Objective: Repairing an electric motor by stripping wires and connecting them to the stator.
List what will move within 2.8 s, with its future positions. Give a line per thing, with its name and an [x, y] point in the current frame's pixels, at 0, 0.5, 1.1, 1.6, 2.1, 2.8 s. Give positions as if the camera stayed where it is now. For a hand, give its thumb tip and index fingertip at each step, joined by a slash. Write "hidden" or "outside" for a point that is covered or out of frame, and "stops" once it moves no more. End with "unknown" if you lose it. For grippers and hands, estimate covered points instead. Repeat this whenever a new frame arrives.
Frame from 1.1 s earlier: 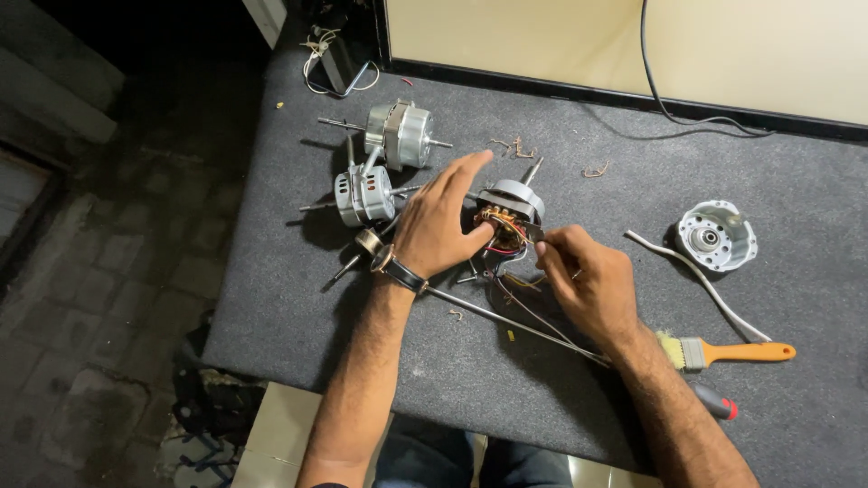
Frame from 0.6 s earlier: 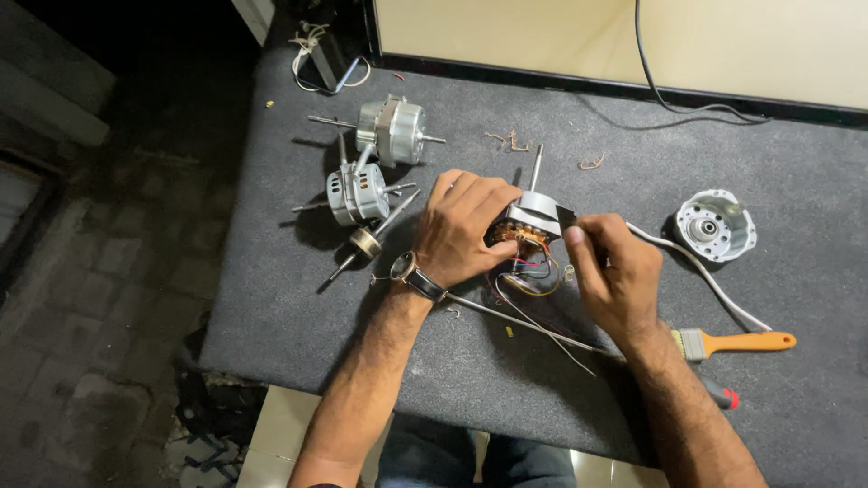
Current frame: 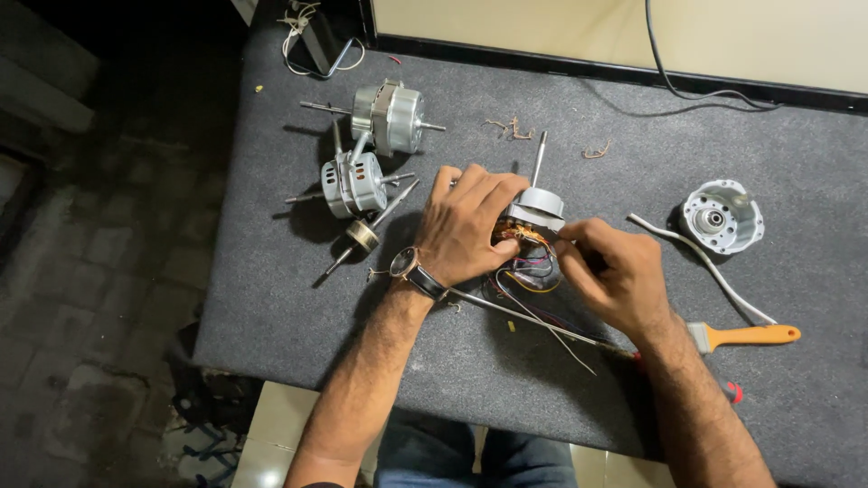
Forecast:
right hand: [560, 247]/[558, 241] [562, 240]/[549, 235] [557, 252]/[549, 247] [564, 253]/[556, 268] stops

